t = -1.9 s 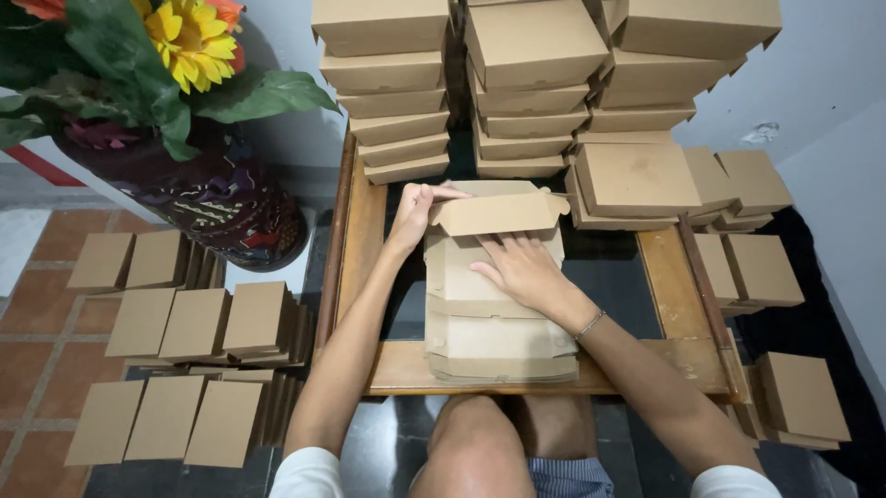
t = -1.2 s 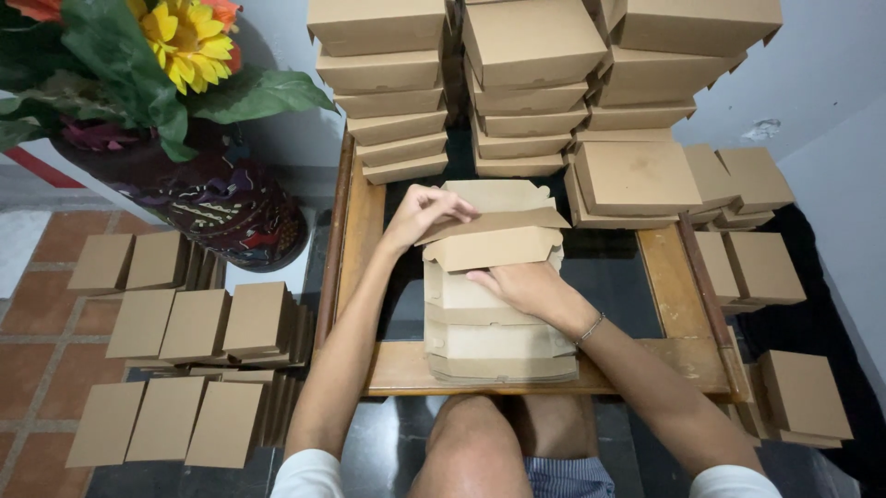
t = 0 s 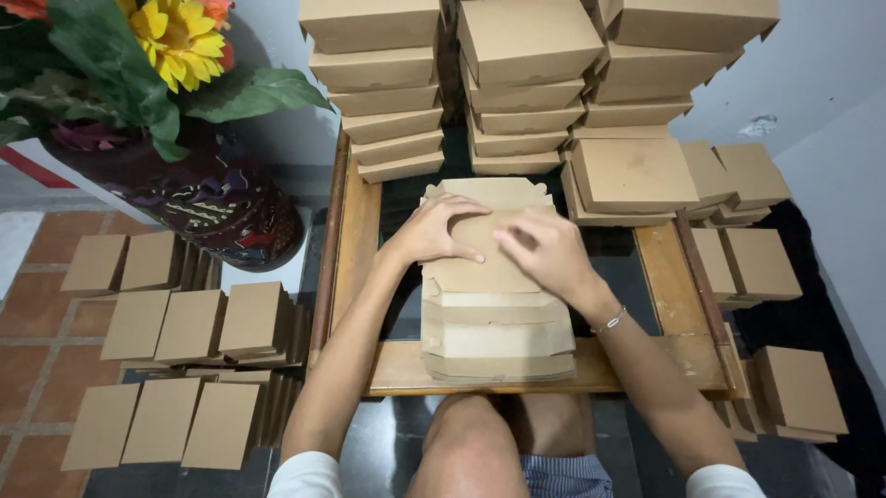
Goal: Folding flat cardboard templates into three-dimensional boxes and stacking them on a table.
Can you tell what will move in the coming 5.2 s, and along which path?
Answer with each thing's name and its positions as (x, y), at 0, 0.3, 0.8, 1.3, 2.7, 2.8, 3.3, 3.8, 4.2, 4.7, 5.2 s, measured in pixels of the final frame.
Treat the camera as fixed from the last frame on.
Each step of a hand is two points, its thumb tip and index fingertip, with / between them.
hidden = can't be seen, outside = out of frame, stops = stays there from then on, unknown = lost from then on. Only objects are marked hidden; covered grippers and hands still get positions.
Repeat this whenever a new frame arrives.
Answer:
left hand: (484, 265)/(491, 213) (482, 265)/(488, 203) (468, 221)/(469, 215) (464, 215)/(468, 215) (509, 257)/(507, 250) (523, 278)/(523, 260) (534, 307)/(542, 266) (534, 308)/(535, 269) (535, 300)/(531, 266) (535, 300)/(542, 250) (532, 299)/(542, 249)
right hand: (492, 236)/(502, 233) (503, 234)/(501, 205) (501, 220)/(505, 216) (506, 212)/(505, 213) (513, 225)/(519, 218) (511, 224)/(517, 220) (491, 220)/(491, 219) (462, 214)/(465, 212) (461, 213)/(465, 212) (494, 211)/(499, 204) (523, 206)/(523, 195)

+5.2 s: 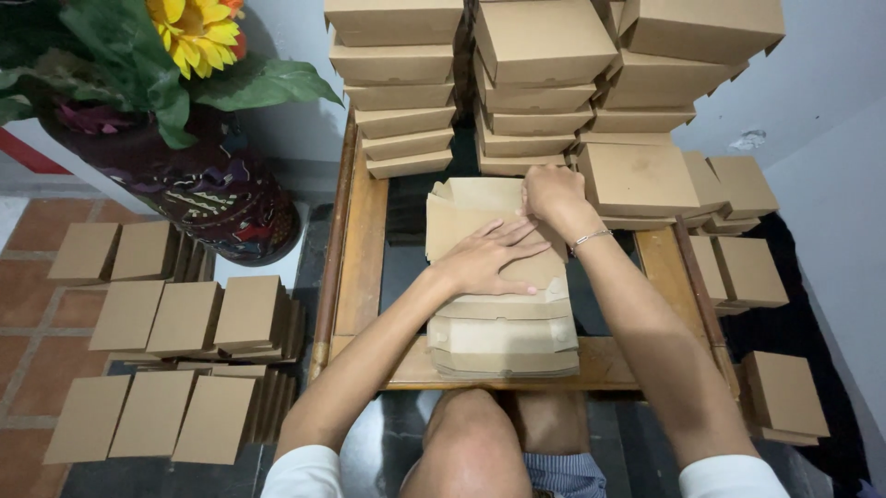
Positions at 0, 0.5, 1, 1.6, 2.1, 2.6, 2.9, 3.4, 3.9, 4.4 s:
left hand: (541, 295)/(550, 246) (539, 296)/(550, 247) (542, 296)/(551, 245) (539, 294)/(542, 252) (538, 294)/(538, 253) (513, 231)/(514, 227) (479, 197)/(484, 183) (483, 207)/(493, 194) (493, 221)/(502, 209) (497, 225)/(506, 224)
right hand: (530, 206)/(529, 194) (538, 201)/(543, 194) (516, 207)/(520, 194) (486, 210)/(489, 195) (469, 208)/(472, 192) (476, 199)/(477, 198) (481, 200)/(482, 198) (477, 209)/(481, 199) (480, 221)/(484, 197) (482, 224)/(481, 199)

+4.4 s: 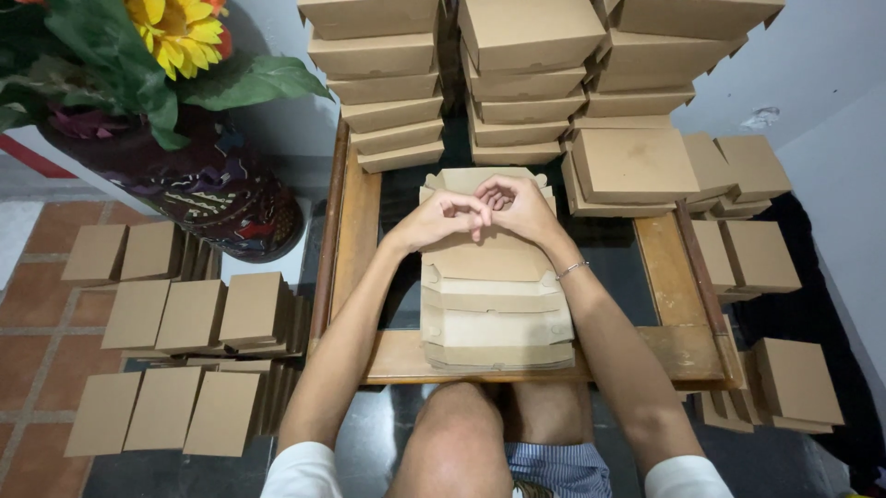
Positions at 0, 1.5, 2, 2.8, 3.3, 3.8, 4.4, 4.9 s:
left hand: (486, 222)/(495, 221) (487, 224)/(499, 219) (484, 220)/(500, 210) (488, 223)/(499, 220) (497, 223)/(499, 183) (496, 286)/(503, 196) (506, 269)/(513, 205) (492, 212)/(498, 212)
right hand: (473, 220)/(472, 194) (473, 221)/(469, 197) (472, 219)/(468, 194) (474, 222)/(471, 197) (491, 178)/(486, 185) (525, 158)/(509, 182) (538, 165)/(524, 185) (582, 211)/(572, 236)

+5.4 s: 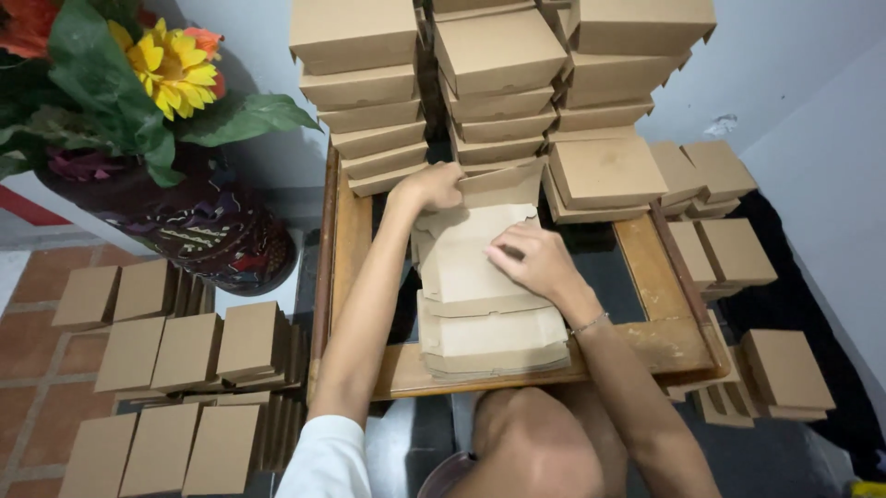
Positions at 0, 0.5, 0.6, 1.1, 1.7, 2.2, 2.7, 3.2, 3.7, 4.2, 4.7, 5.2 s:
flat brown cardboard box template: (478, 241) (477, 229) (479, 233) (482, 243) (482, 245) (482, 247) (484, 246) (486, 248) stops
left hand: (457, 202)/(460, 193) (448, 187)/(449, 190) (453, 190)/(456, 196) (478, 236)/(488, 223) (489, 253)/(488, 213) (487, 283)/(493, 230) (469, 277)/(496, 232) (482, 235)/(479, 212) (483, 245)/(482, 197) (472, 223)/(473, 221) (468, 219)/(473, 217) (462, 215)/(466, 216)
right hand: (488, 247)/(492, 252) (472, 265)/(473, 242) (470, 264)/(473, 235) (467, 261)/(477, 236) (462, 286)/(472, 278) (500, 259)/(521, 276) (518, 215)/(524, 227) (498, 249)/(504, 218) (481, 221)/(485, 214) (489, 221)/(490, 220) (498, 219)/(495, 217) (501, 217)/(495, 213)

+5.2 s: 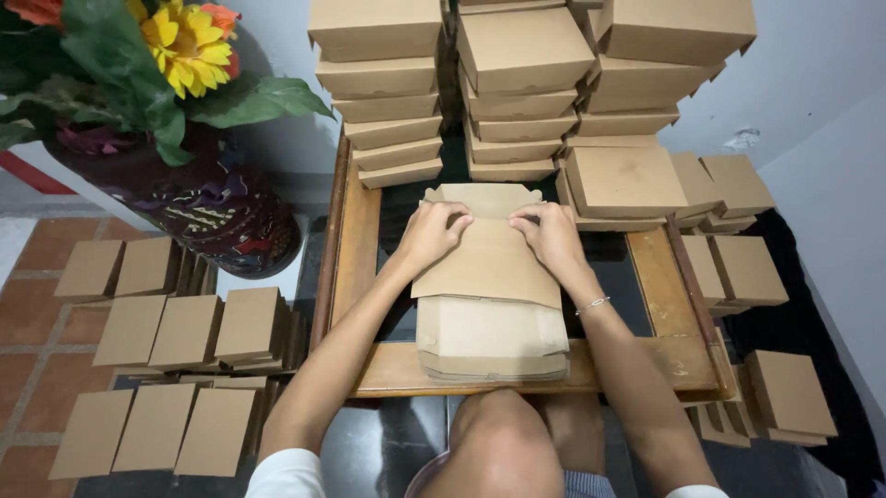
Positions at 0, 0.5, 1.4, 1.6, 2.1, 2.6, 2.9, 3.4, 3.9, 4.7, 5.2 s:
left hand: (470, 217)/(475, 218) (474, 221)/(474, 218) (520, 289)/(529, 251) (520, 289)/(530, 250) (519, 290)/(528, 252) (519, 290)/(523, 255) (520, 291)/(523, 258) (518, 290)/(519, 259) (527, 303)/(522, 256) (528, 304)/(531, 246) (528, 305)/(531, 246)
right hand: (510, 221)/(504, 217) (510, 224)/(510, 220) (506, 220)/(503, 217) (495, 222)/(494, 217) (479, 220)/(479, 213) (467, 221)/(466, 215) (461, 220)/(461, 213) (449, 220)/(450, 214) (445, 218)/(447, 213) (497, 208)/(493, 206) (513, 213)/(510, 209)

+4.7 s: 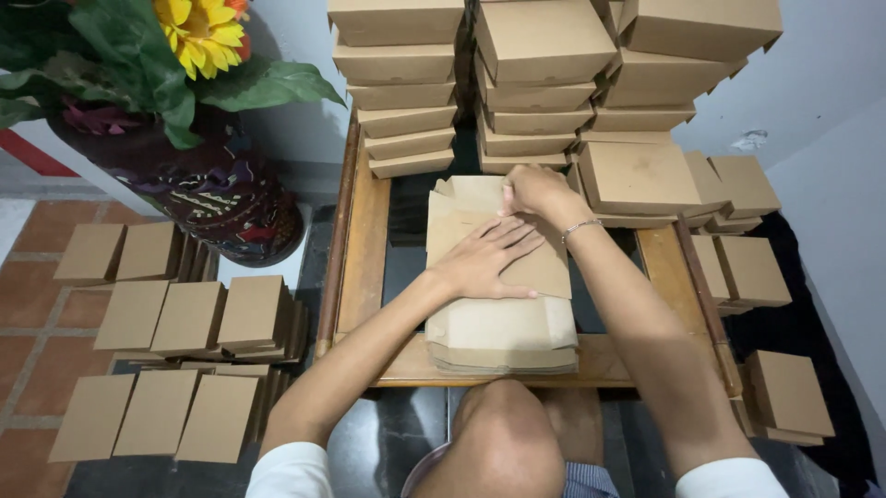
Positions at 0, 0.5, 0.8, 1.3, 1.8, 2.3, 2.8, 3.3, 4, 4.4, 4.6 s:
right hand: (507, 202)/(502, 200) (522, 207)/(519, 203) (530, 213)/(530, 205) (537, 211)/(535, 203) (539, 214)/(535, 205) (530, 216)/(529, 208) (510, 208)/(510, 208) (469, 211)/(476, 197) (461, 209)/(474, 192) (499, 198)/(507, 196) (508, 207)/(519, 195)

